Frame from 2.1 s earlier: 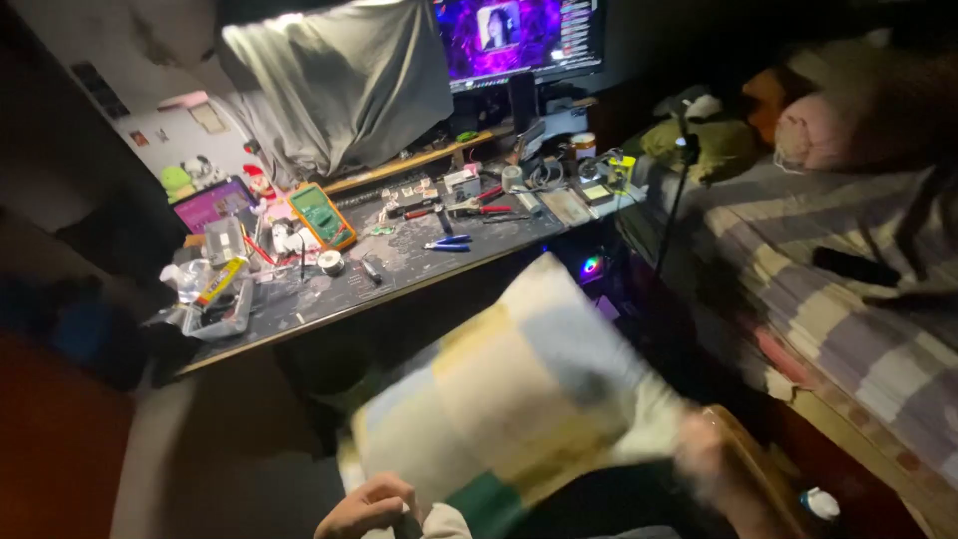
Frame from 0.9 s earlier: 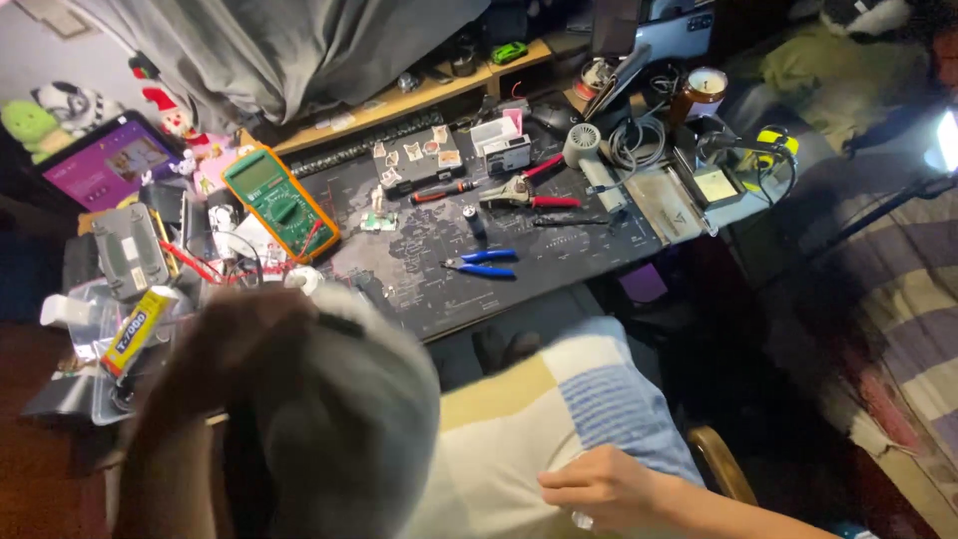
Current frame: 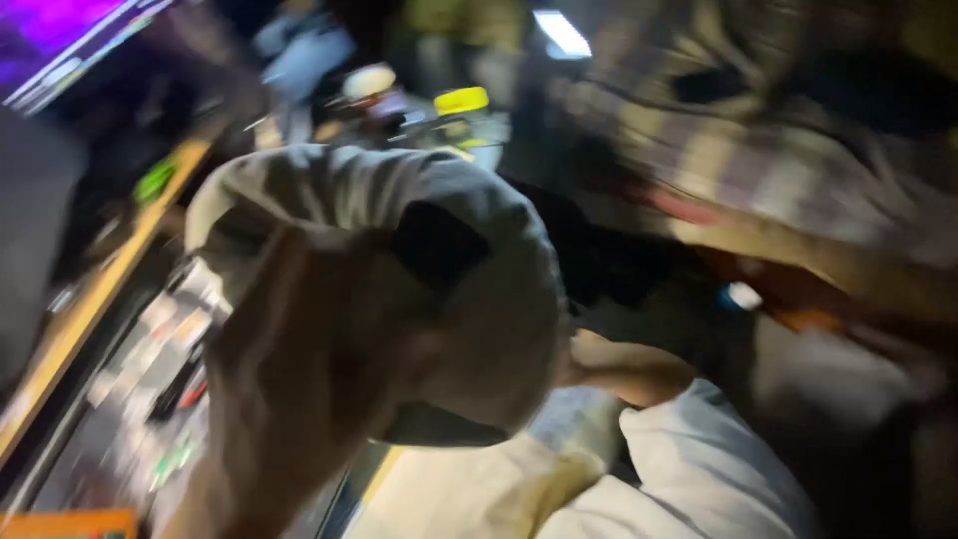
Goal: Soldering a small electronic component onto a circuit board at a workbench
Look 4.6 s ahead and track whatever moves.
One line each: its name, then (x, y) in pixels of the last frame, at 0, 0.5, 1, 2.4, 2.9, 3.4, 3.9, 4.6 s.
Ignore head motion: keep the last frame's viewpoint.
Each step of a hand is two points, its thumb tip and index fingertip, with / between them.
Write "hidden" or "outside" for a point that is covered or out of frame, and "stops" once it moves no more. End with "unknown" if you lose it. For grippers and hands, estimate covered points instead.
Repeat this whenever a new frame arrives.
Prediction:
white and gray plush cushion: (382, 292) (863, 54) hidden hidden hidden hidden hidden hidden
clear zip bag of electronic parts: hidden hidden (583, 218) (89, 490) (89, 489) (100, 491) (117, 483) (228, 440)
small antistatic pouch: hidden hidden hidden hidden hidden hidden (139, 435) (93, 412)
right hand: (520, 248)/(466, 269) (927, 87)/(905, 91) (607, 159)/(581, 152) (86, 444)/(99, 408) (108, 438)/(90, 435) (118, 459)/(123, 448) (137, 440)/(132, 441) (102, 386)/(97, 375)

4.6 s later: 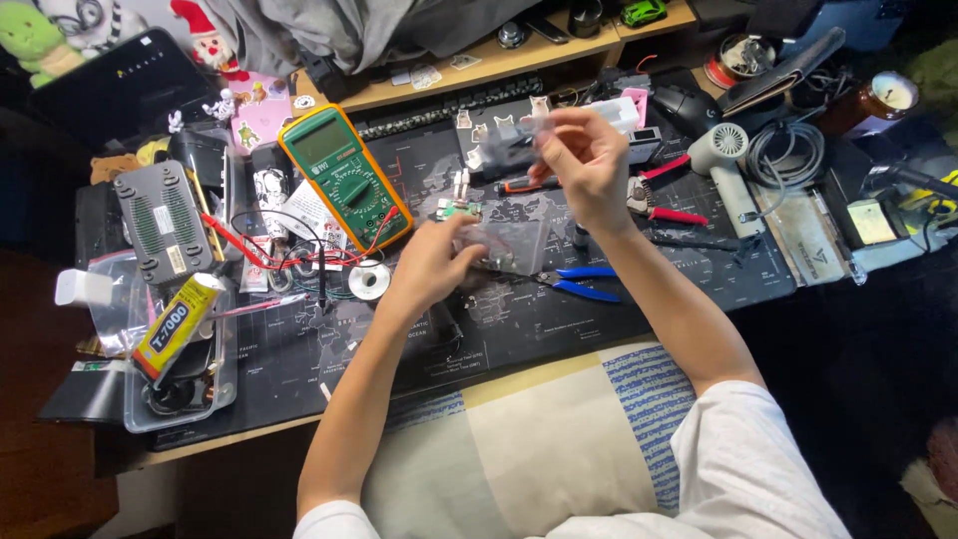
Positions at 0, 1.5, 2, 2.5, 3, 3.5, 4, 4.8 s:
small antistatic pouch: (512, 147) (475, 212) (471, 194) (463, 205) (472, 210) (466, 264) (392, 301) (301, 444)
left hand: (481, 247)/(476, 220) (468, 209)/(475, 219) (467, 205)/(464, 193) (462, 206)/(466, 203) (469, 217)/(477, 216) (398, 185)/(406, 195) (336, 317)/(364, 315) (285, 452)/(285, 440)
right hand: (540, 137)/(540, 126) (474, 222)/(481, 230) (481, 198)/(486, 208) (477, 206)/(473, 207) (504, 217)/(498, 218) (477, 290)/(492, 292) (397, 302)/(387, 302) (316, 446)/(313, 431)

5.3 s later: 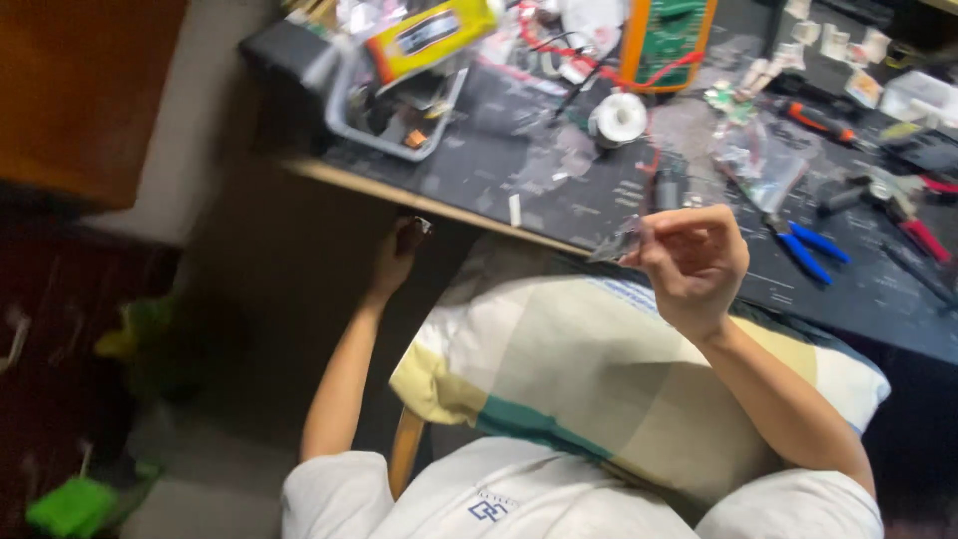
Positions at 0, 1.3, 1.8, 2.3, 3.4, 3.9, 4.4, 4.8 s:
small antistatic pouch: (618, 243) (810, 133) (805, 118) (830, 88) hidden hidden hidden hidden
small blue circuit board: hidden hidden hidden (836, 92) (843, 82) (835, 90) (837, 64) (885, 83)
left hand: (418, 235)/(417, 226) (385, 308)/(382, 305) (770, 143)/(808, 99) (795, 109)/(812, 107) (531, 274)/(494, 276) unknown
right hand: (638, 231)/(655, 231) (810, 143)/(847, 109) (814, 122)/(862, 92) (862, 96)/(875, 94) (858, 84)/(858, 98) (854, 84)/(866, 59) (835, 72)/(849, 56) (863, 84)/(891, 89)

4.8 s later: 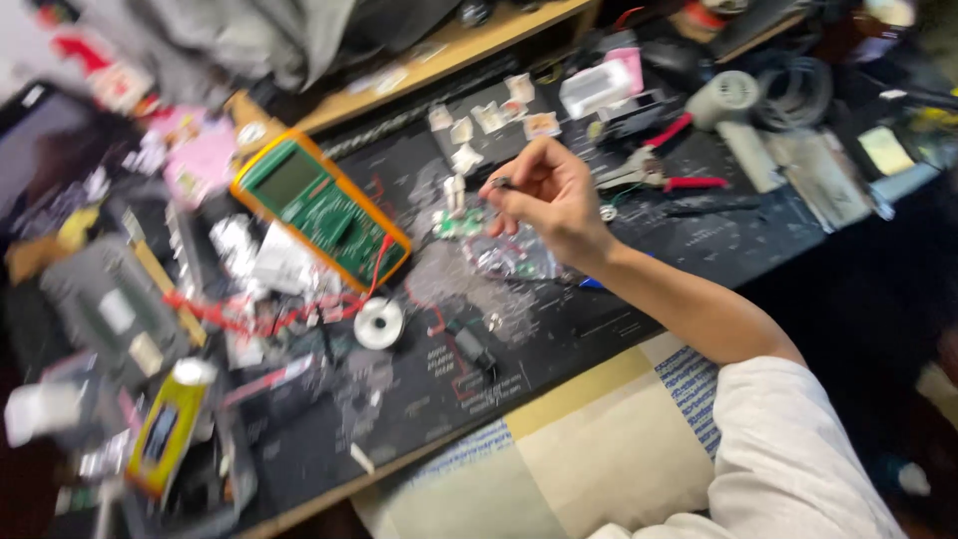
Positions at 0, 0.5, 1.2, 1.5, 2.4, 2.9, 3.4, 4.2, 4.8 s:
small blue circuit board: (501, 184) (467, 242) (462, 245) (461, 245) (470, 249) (470, 255) (463, 264) (499, 303) (494, 294)
gray cylindrical component with wires: (472, 349) (472, 349) (472, 349) (476, 355) (443, 316) (435, 311) (412, 307) (438, 341) (452, 325)
left hand: (345, 442)/(346, 433) outside (459, 337)/(458, 322) (478, 344)/(467, 325) (462, 327)/(443, 298) (455, 322)/(433, 289) (430, 305)/(438, 301) (473, 329)/(468, 323) (479, 320)/(475, 315)
right hand: (487, 198)/(511, 182) (468, 253)/(469, 239) (467, 256)/(455, 231) (465, 261)/(457, 232) (464, 264)/(464, 238) (463, 272)/(464, 250) (460, 276)/(459, 250) (496, 304)/(494, 289) (505, 285)/(495, 276)

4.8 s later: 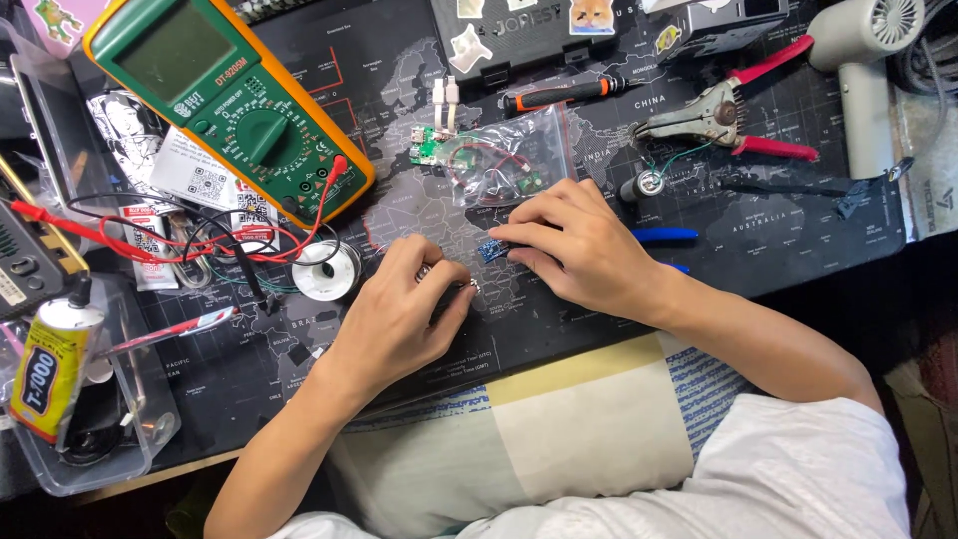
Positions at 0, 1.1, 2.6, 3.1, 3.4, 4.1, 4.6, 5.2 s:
small blue circuit board: (493, 250) (490, 249) (504, 245) (504, 245) (504, 245) (504, 245) (504, 245) (487, 226)
gray cylindrical component with wires: (434, 281) hidden (433, 286) (428, 317) stops
black soldering iron: hidden hidden hidden hidden hidden (956, 245) (708, 269) (494, 202)
left hand: (468, 286)/(463, 281) (466, 279)/(472, 275) (454, 276)/(451, 261) (201, 326)/(216, 312) (237, 339)/(226, 324) (384, 267)/(371, 255) (398, 231)/(384, 241) (432, 226)/(428, 217)
right hand: (508, 246)/(497, 234) (490, 263)/(489, 267) unknown

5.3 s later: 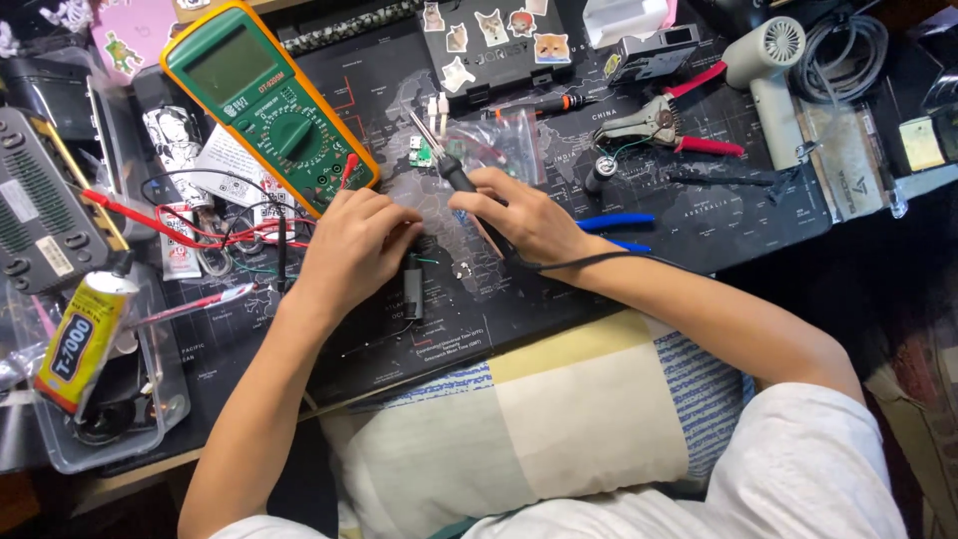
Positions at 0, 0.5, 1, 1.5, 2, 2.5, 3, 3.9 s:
small blue circuit board: (463, 217) (458, 208) (448, 217) (446, 216) (437, 205) (462, 111) (499, 135) (487, 200)
black soldering iron: (465, 189) (487, 192) (539, 189) (596, 154) (727, 105) (850, 42) (793, 38) (725, 50)
left hand: (420, 227)/(417, 218) (423, 226)/(418, 221) (428, 241)/(423, 243) (423, 238)/(414, 241) (432, 226)/(422, 230) (462, 130)/(459, 137) (498, 159)/(496, 163) (485, 228)/(481, 224)
right hand: (476, 209)/(452, 200) (482, 212)/(470, 209) (531, 205)/(524, 203) (592, 187)/(587, 174) (707, 120)/(705, 105) (759, 34)/outside (705, 102)/(781, 22) (642, 89)/(686, 24)

